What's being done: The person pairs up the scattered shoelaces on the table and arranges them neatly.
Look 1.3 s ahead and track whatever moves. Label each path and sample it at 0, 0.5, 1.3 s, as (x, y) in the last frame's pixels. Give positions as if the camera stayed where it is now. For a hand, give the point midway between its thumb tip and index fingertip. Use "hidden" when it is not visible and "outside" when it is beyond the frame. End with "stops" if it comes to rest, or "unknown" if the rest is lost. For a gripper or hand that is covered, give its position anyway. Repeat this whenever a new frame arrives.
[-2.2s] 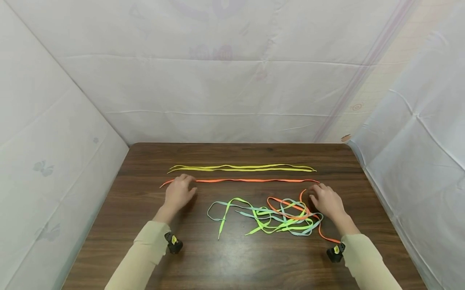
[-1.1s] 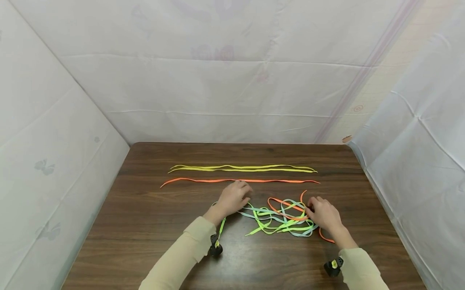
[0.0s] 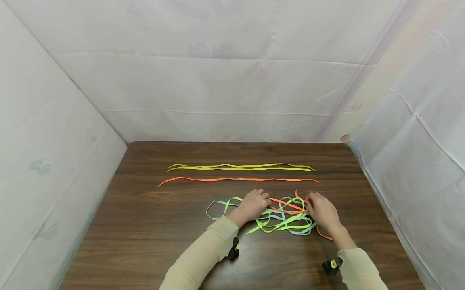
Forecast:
left hand: (264, 205) (261, 207) (251, 209)
right hand: (302, 204) (307, 200) (312, 198)

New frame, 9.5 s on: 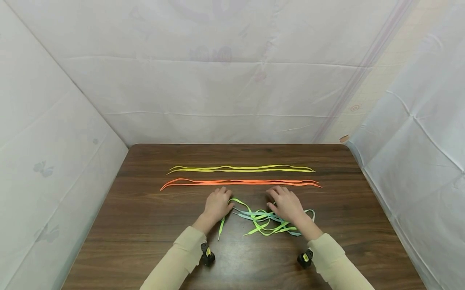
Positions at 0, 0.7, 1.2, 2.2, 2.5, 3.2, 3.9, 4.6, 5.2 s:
neon green shoelace: (256, 221) (253, 218) (247, 209) (246, 210) (244, 210) (244, 208) (242, 209) (240, 205) (234, 204)
left hand: (227, 201) (224, 205) (224, 206) (214, 206) (206, 204) (189, 203) (177, 202) (164, 201) (150, 201)
right hand: (262, 199) (247, 203) (241, 210) (246, 213) (248, 214) (258, 212) (268, 214) (280, 208) (290, 208)

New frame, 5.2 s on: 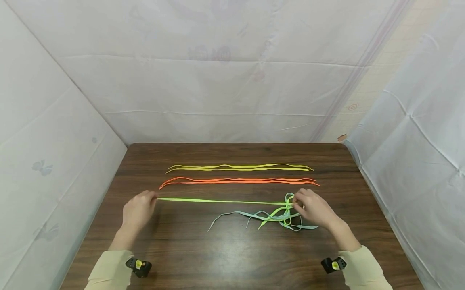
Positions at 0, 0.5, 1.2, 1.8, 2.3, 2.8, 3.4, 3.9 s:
neon green shoelace: (232, 202) (227, 201) (226, 199) (230, 195) (233, 191) (236, 189) stops
left hand: (149, 199) (138, 198) (132, 198) (134, 196) (139, 193) (144, 191) (150, 192) (151, 192)
right hand: (289, 206) (295, 204) (305, 200) (313, 194) (315, 189) (313, 187) (311, 190) (312, 192)

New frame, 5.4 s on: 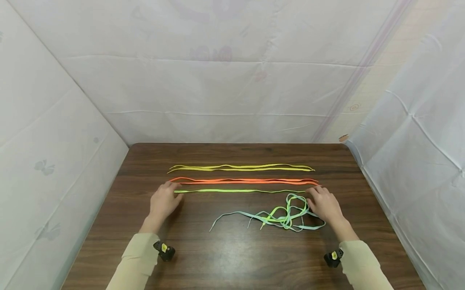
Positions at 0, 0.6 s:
left hand: (175, 192) (213, 190)

